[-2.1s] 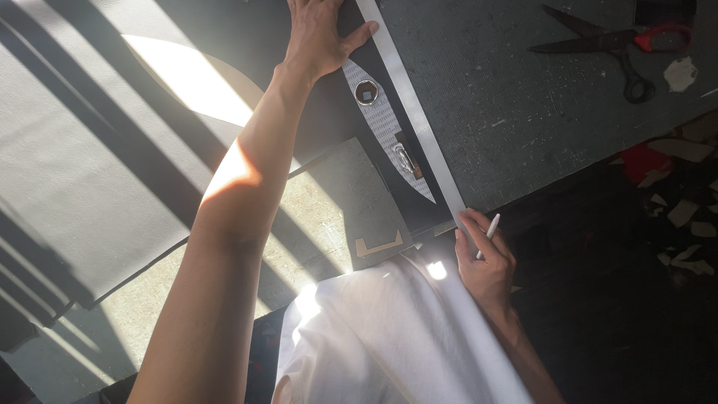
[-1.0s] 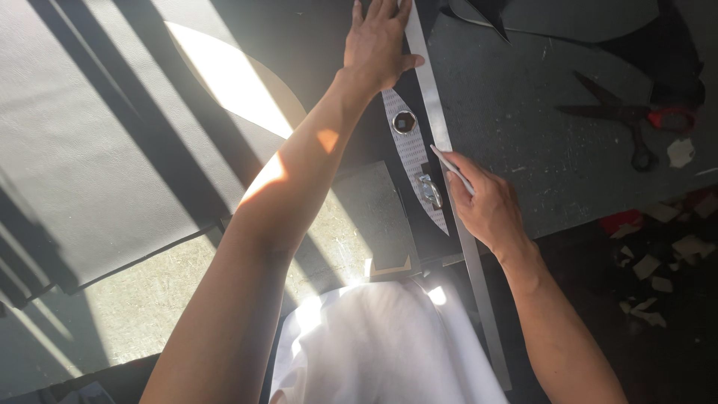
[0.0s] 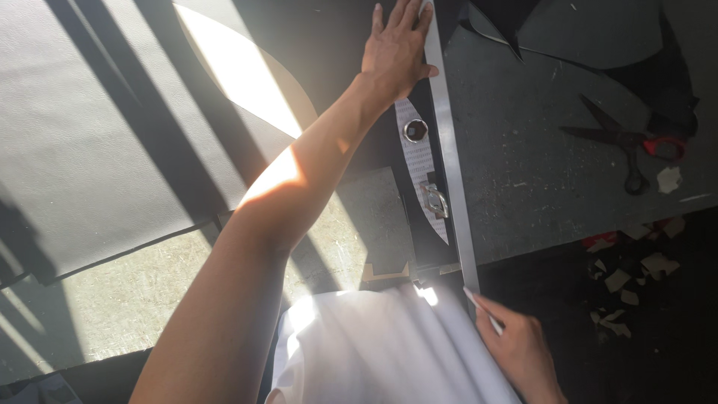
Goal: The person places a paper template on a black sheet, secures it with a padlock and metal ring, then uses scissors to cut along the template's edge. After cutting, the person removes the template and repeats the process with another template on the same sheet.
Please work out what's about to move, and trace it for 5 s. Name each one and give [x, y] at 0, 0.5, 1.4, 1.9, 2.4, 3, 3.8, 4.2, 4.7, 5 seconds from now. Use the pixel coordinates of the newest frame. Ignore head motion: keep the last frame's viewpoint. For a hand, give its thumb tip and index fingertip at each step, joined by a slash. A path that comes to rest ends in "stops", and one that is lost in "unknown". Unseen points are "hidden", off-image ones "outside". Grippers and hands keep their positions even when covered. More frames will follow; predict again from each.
long metal ruler: [447, 135] [449, 147] [522, 204] stops
white marking pen: [482, 310] [493, 300] [549, 155] stops
red and black scissors: [626, 140] [626, 140] [626, 140] [615, 168] [624, 223] [472, 306] [457, 316] stops
left hand: [438, 77]/[430, 1] [436, 67]/outside [413, 244]/[384, 204] [417, 248]/[393, 204] [433, 253]/[421, 234] [420, 259]/[425, 248] [421, 269]/[422, 244] [423, 275]/[423, 245] stops
right hand: [477, 308]/[474, 291] [465, 319]/[481, 298] [624, 176]/[642, 150] [616, 212]/[628, 179] [602, 278]/[637, 238] [470, 346]/[470, 336] [454, 360]/[454, 340] [451, 358]/[453, 339] stops

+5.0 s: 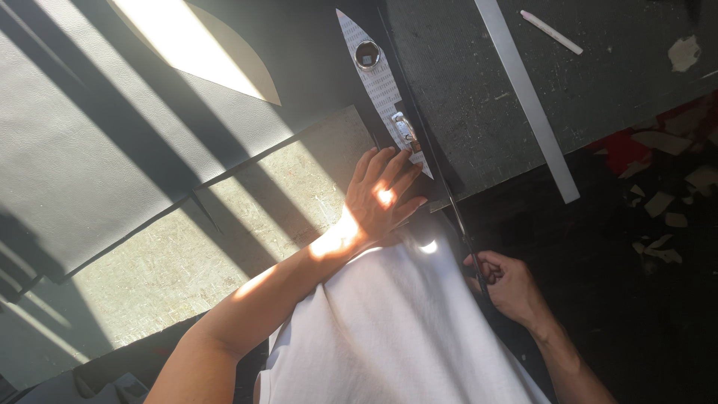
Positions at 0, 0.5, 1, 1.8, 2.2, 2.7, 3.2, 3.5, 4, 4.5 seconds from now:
red and black scissors: [468, 241] [467, 236] [460, 222] [451, 204] [449, 201] [448, 194] [446, 187] [440, 174] [436, 162] [434, 154]
right hand: [462, 281]/[467, 267] [460, 275]/[465, 263] [452, 266]/[460, 255] [438, 246]/[449, 232] [435, 241]/[446, 228] [434, 235]/[445, 219] [433, 228]/[444, 214] [428, 218]/[440, 206] [425, 207]/[440, 198] [419, 193]/[434, 186]

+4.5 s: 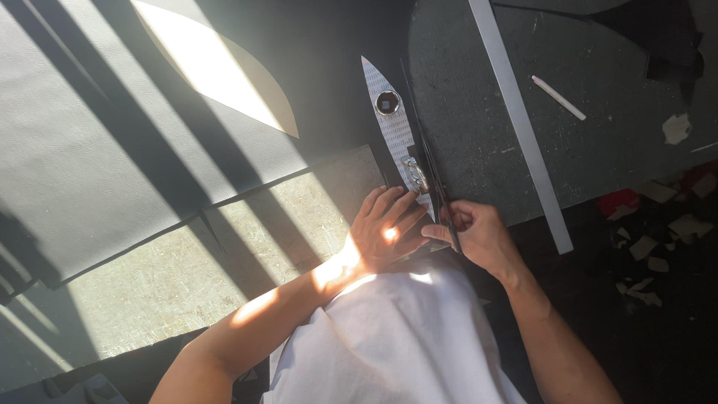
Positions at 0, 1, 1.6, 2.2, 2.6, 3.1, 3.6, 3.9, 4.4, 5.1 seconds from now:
red and black scissors: [442, 196] [439, 182] [437, 175] [438, 168] [449, 175] [466, 168] [469, 159] [470, 153] [472, 147] [466, 137]
left hand: [422, 240]/[423, 207] [425, 242]/[422, 211] [426, 243]/[420, 213] [422, 243]/[422, 210] [410, 236]/[423, 207] [434, 139]/[394, 78] [415, 129]/[396, 80] [407, 132]/[381, 68] stops
right hand: [426, 233]/[439, 226] [424, 220]/[436, 215] [422, 213]/[437, 209] [422, 204]/[435, 199] [433, 200]/[443, 199] [463, 203]/[467, 203] [468, 199]/[470, 195] [471, 199]/[477, 189] [473, 194]/[479, 184] [470, 187]/[478, 174]

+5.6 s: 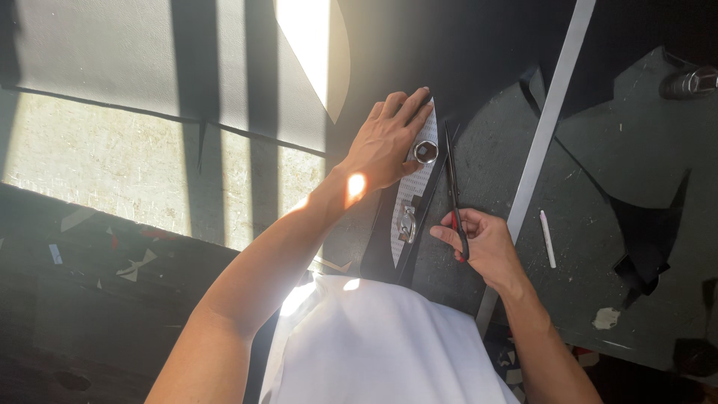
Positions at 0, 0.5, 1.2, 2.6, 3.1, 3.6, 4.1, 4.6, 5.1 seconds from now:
red and black scissors: [453, 195] [455, 181] [453, 162] [459, 161] [439, 315] [486, 263] [503, 205] [432, 215] [424, 216]
silver padlock: [407, 223] [407, 223] [407, 223] [407, 223] [407, 223] [407, 223] [437, 219] [422, 238] [424, 236]
left hand: [413, 169]/[428, 105] [414, 172]/[428, 107] [414, 176]/[427, 109] [420, 175]/[435, 109] [420, 185]/[439, 117] [396, 245]/[402, 202] [405, 246]/[420, 198] [406, 250]/[421, 192] [404, 253]/[421, 189]
right hand: [433, 233]/[443, 229] [437, 221]/[444, 216] [437, 202]/[445, 198] [441, 202]/[451, 201] [433, 361]/[435, 350] [437, 294]/[473, 264] [459, 230]/[476, 218] [419, 244]/[450, 205] [422, 248]/[440, 215]

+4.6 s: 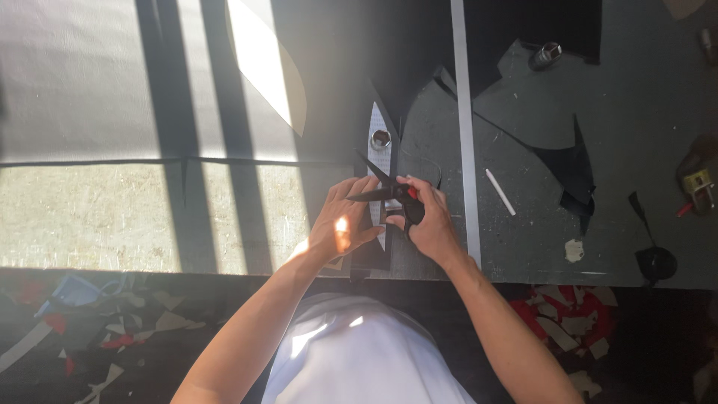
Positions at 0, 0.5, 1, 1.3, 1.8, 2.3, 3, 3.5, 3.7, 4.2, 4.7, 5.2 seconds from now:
red and black scissors: [394, 192] [389, 197] [433, 262] [448, 316] [434, 307] [434, 307] [423, 307] [412, 304] [407, 302] [399, 294] [391, 288] [384, 279]
left hand: [381, 229]/[378, 173] [380, 235]/[377, 170] [377, 240]/[370, 187] [368, 259]/[370, 229] [372, 267]/[362, 238] stops
right hand: [390, 222]/[406, 178] [394, 226]/[401, 191] [435, 315]/[438, 283] [457, 364]/[459, 338] [446, 357]/[449, 334] [443, 357]/[451, 340] [428, 357]/[436, 340] [413, 352]/[421, 335] [404, 348]/[414, 333] [394, 339]/[401, 326] [381, 332]/[389, 321] [372, 318]/[380, 309]

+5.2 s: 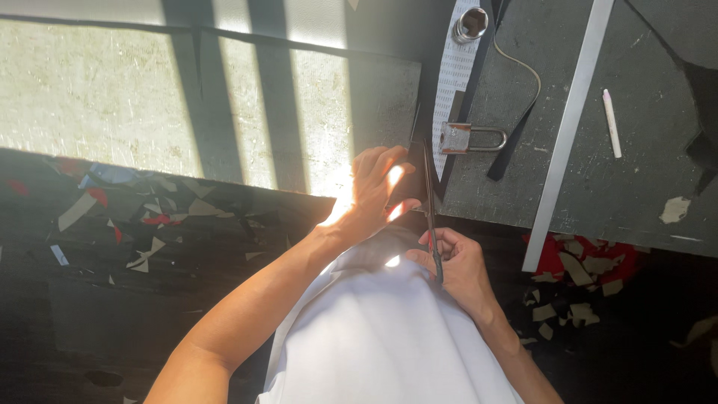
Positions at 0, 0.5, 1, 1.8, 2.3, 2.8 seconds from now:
red and black scissors: [431, 213] [429, 203] [433, 198] [438, 184] [442, 162] [446, 147]
left hand: [418, 203]/[413, 168] [412, 208]/[417, 171] [407, 209]/[421, 173] [403, 217]/[422, 185] [398, 216]/[419, 188] [394, 215]/[420, 190]
right hand: [409, 255]/[418, 243] [404, 248]/[415, 236] [406, 236]/[415, 224] [411, 218]/[417, 212] [411, 202]/[420, 199] [412, 180]/[418, 179]

